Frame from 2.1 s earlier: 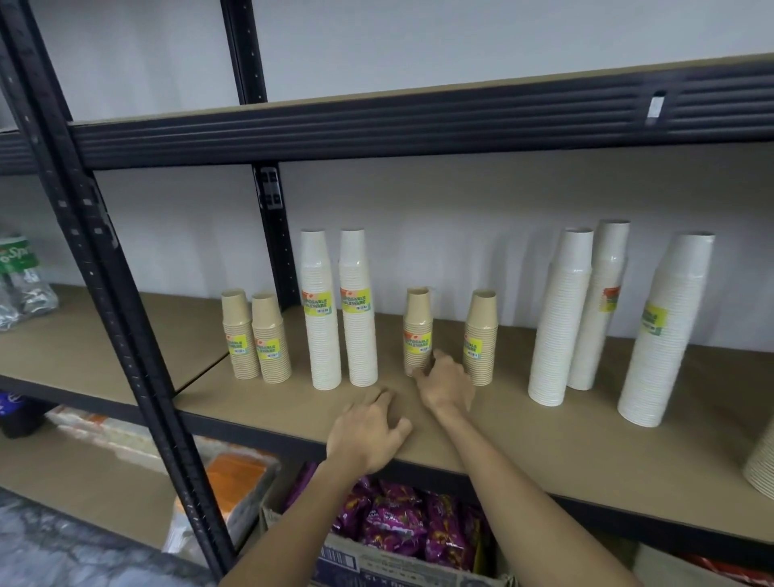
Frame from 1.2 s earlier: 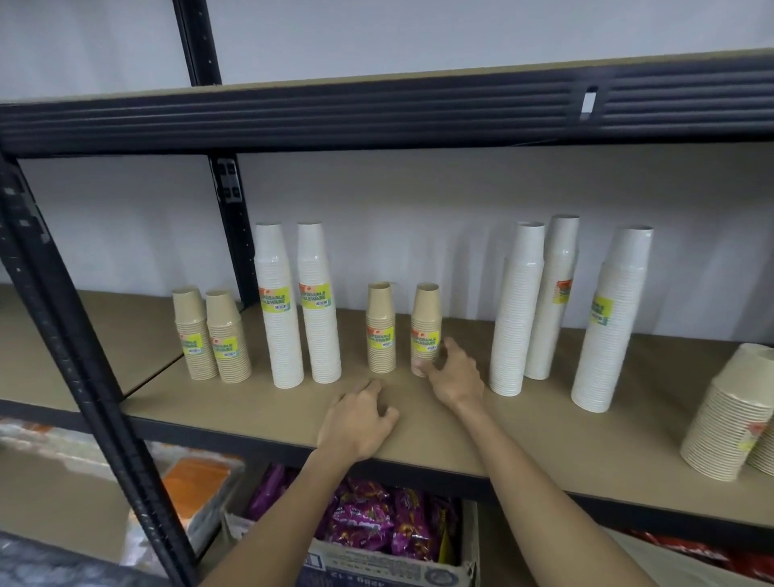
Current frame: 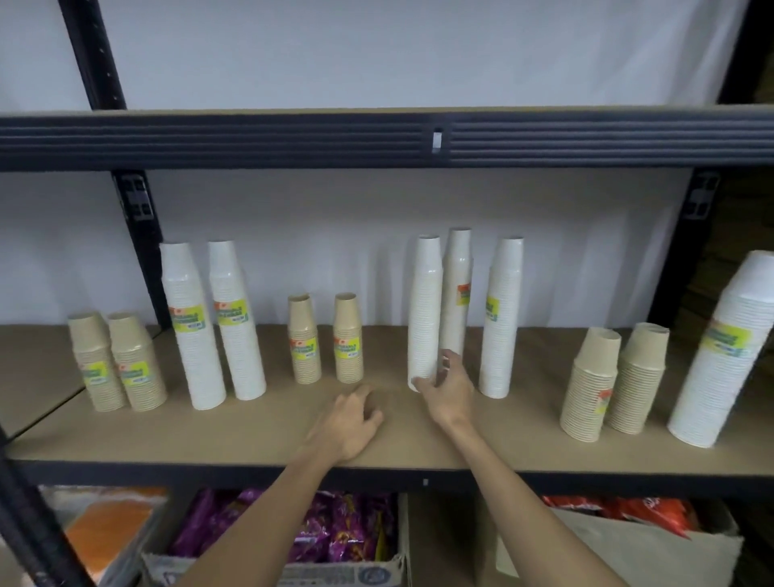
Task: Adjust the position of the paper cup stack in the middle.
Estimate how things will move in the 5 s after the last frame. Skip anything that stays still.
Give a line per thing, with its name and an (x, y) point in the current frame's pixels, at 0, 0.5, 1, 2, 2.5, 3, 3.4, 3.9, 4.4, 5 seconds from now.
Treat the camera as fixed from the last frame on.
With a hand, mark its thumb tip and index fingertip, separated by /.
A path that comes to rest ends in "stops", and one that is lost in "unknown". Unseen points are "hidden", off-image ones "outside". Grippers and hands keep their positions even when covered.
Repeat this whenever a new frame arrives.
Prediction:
tall white paper cup stack: (424, 313) (417, 310) (412, 311) (400, 312) stops
tall white paper cup stack: (456, 300) (456, 300) (456, 300) (456, 300) (455, 299) (442, 296) (439, 298) stops
left hand: (381, 409)/(374, 387) (381, 406)/(376, 388) (380, 405)/(376, 388) (379, 403)/(378, 388) (379, 403)/(377, 385) (378, 403)/(378, 388) (378, 403)/(377, 392) (378, 402)/(377, 391) (383, 408)/(385, 397) (463, 420)/(452, 396)
right hand: (416, 381)/(443, 353) (390, 372)/(424, 361) (386, 382)/(414, 361) (424, 376)/(446, 361) (435, 364)/(465, 346) (426, 356)/(448, 349) (418, 360)/(439, 354) (416, 365)/(443, 353) (433, 389)/(458, 364) (476, 385)/(516, 370)

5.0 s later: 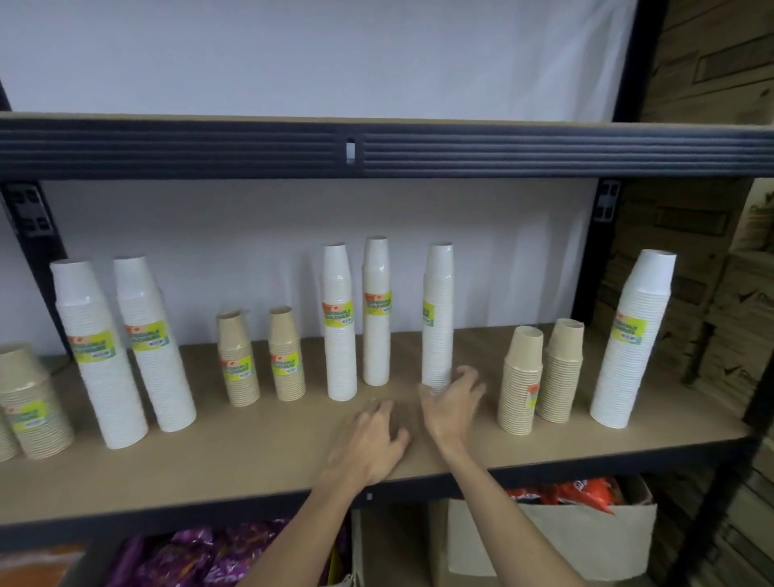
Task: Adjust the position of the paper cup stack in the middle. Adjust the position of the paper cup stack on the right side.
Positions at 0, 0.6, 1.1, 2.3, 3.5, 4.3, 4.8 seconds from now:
short brown paper cup stack: (560, 370) (560, 370) (560, 370) (560, 370) (561, 369) (544, 366) (543, 366)
left hand: (405, 427)/(395, 404) (404, 424)/(391, 396) (404, 422)/(392, 396) (457, 428)/(447, 412) (460, 422)/(457, 404) (462, 424)/(456, 407) (465, 427)/(460, 405)
right hand: (417, 391)/(454, 372) (418, 377)/(432, 357) (415, 378)/(429, 351) (524, 415)/(555, 394) (545, 403)/(585, 370) (521, 399)/(555, 379) (523, 404)/(553, 378)

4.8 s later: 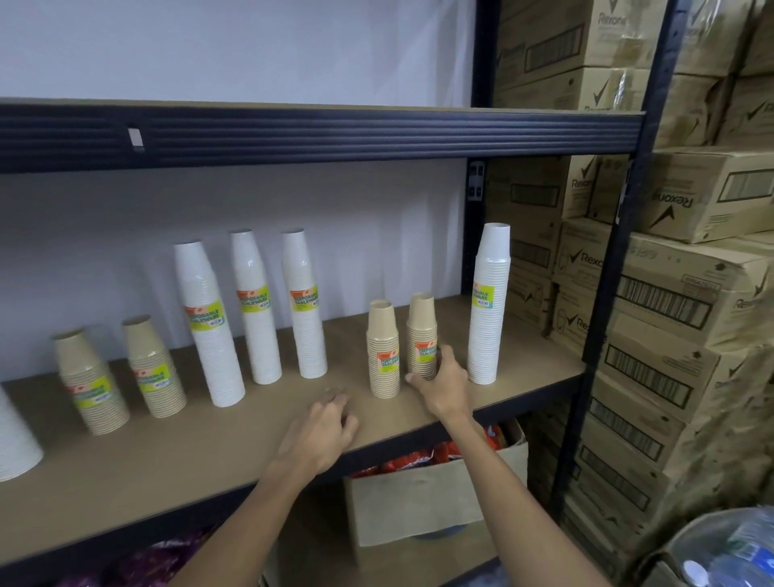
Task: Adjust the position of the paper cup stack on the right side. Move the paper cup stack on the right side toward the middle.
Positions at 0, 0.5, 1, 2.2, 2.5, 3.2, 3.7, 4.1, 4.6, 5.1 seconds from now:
short brown paper cup stack: (154, 368) (154, 368) (154, 368) (154, 368) (154, 368) (154, 368) (154, 368) (147, 367) (125, 372) (115, 371)
tall white paper cup stack: (489, 304) (488, 299) (479, 301) (474, 298) (473, 300) (460, 308) stops
left hand: (351, 409)/(349, 389) (363, 404)/(350, 381) (363, 406)/(351, 385) (362, 405)/(350, 383) (353, 412)/(346, 392) (158, 464)/(158, 456) (71, 485)/(64, 461) stops
right hand: (406, 377)/(432, 349) (464, 352)/(506, 340) (461, 359)/(487, 331) (457, 366)/(488, 339) (442, 374)/(457, 373) (216, 439)/(226, 430) (138, 437)/(166, 404) (143, 406)/(175, 393) (125, 413)/(167, 390) (123, 416)/(170, 384)

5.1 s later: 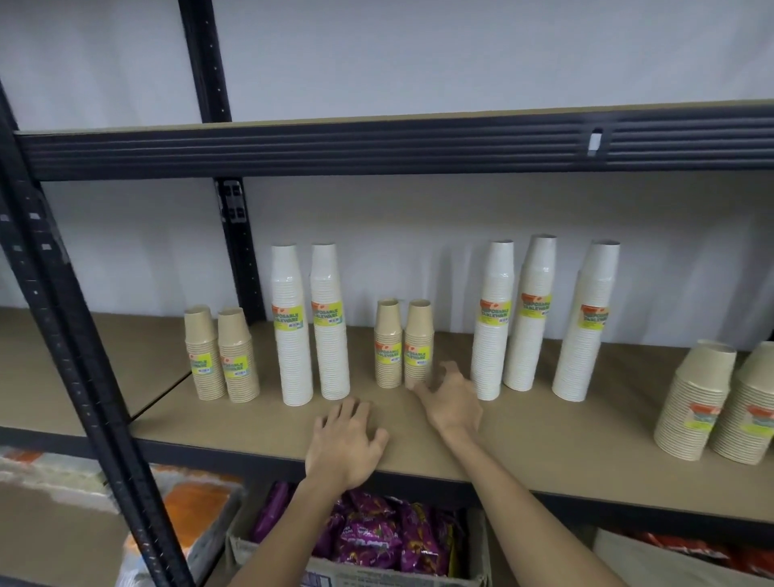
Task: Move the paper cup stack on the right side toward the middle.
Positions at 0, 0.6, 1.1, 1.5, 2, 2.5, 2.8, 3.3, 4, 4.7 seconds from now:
short brown paper cup stack: (694, 401) (694, 401) (690, 402) (619, 395) (445, 383) (410, 376) (385, 363) stops
left hand: (380, 425)/(372, 403) (553, 452)/(536, 420) (560, 449)/(540, 415) (496, 446)/(487, 425) (366, 428)/(364, 412) (359, 426)/(353, 406) (357, 428)/(348, 403) (356, 427)/(350, 404) (357, 426)/(351, 407) (514, 425)/(511, 408)
right hand: (412, 380)/(442, 363) (561, 438)/(570, 420) (700, 381)/(708, 332) (626, 368)/(635, 332) (436, 363)/(457, 326) (403, 410)/(419, 378) (369, 398)/(392, 380) (365, 389)/(396, 381) (363, 386)/(398, 379) (533, 412)/(544, 408)

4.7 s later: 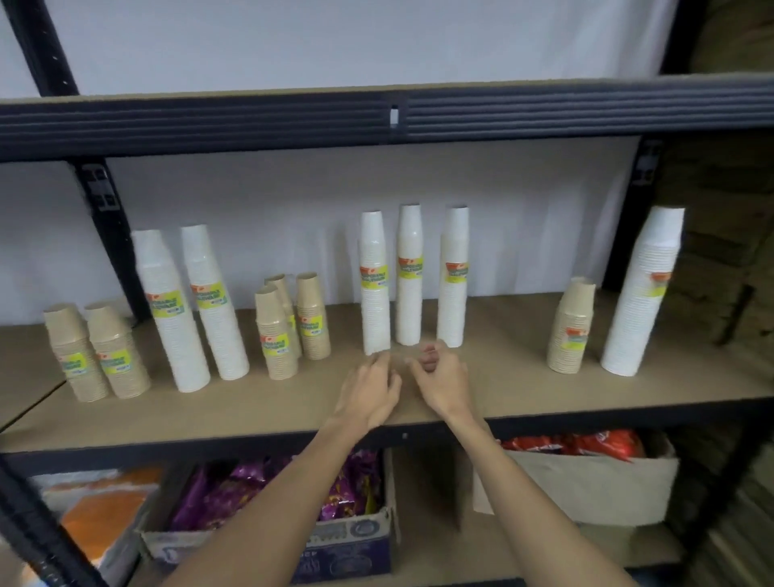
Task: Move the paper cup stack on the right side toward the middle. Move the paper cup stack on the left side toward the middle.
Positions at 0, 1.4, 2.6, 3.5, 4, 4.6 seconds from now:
short brown paper cup stack: (571, 326) (400, 332) (307, 330) stops
short brown paper cup stack: (117, 351) (117, 351) (117, 351) (117, 351) (116, 347) (147, 368)
left hand: (394, 373)/(394, 359) (278, 400)/(278, 393) (253, 402)/(247, 384) (109, 424)/(85, 413) (90, 427)/(82, 411) (109, 428)/(119, 416)
right hand: (409, 360)/(418, 355) (385, 359)/(407, 338) (304, 369)/(327, 351) (135, 416)/(140, 396) (103, 391)/(136, 361) (135, 409)/(158, 376)

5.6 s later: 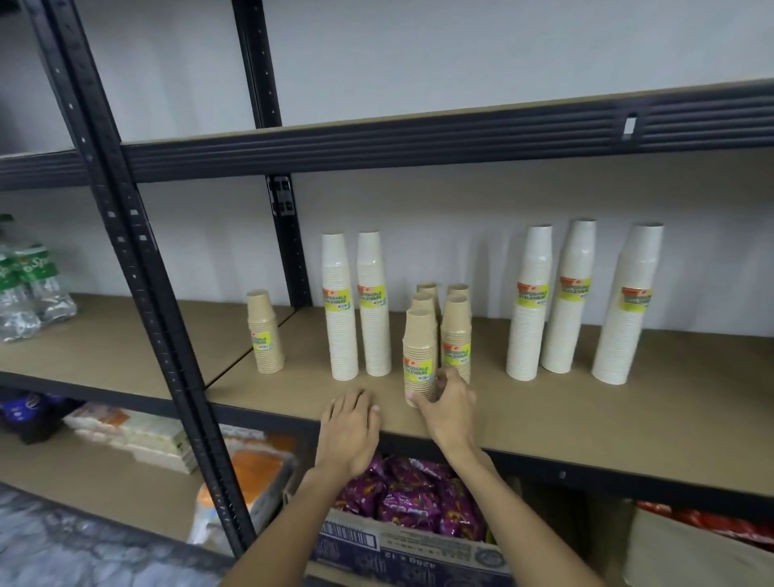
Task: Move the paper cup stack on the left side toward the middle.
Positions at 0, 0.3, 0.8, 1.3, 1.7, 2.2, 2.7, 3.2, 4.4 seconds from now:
short brown paper cup stack: (265, 332) (265, 332) (265, 332) (265, 332) (265, 332) (282, 346) (406, 376) (462, 361) (454, 360)
left hand: (373, 404)/(370, 394) (373, 404)/(371, 393) (373, 405)/(372, 393) (289, 395)/(278, 388) (260, 394)/(252, 377) (266, 392)/(251, 378) (369, 407)/(366, 393) (408, 410)/(395, 391) (426, 431)/(422, 419)
right hand: (403, 394)/(431, 374) (408, 390)/(434, 372) (407, 389)/(437, 371) (315, 398)/(323, 388) (263, 363)/(288, 342) (267, 377)/(287, 362) (392, 416)/(404, 386) (447, 396)/(477, 378) (466, 392)/(493, 376)

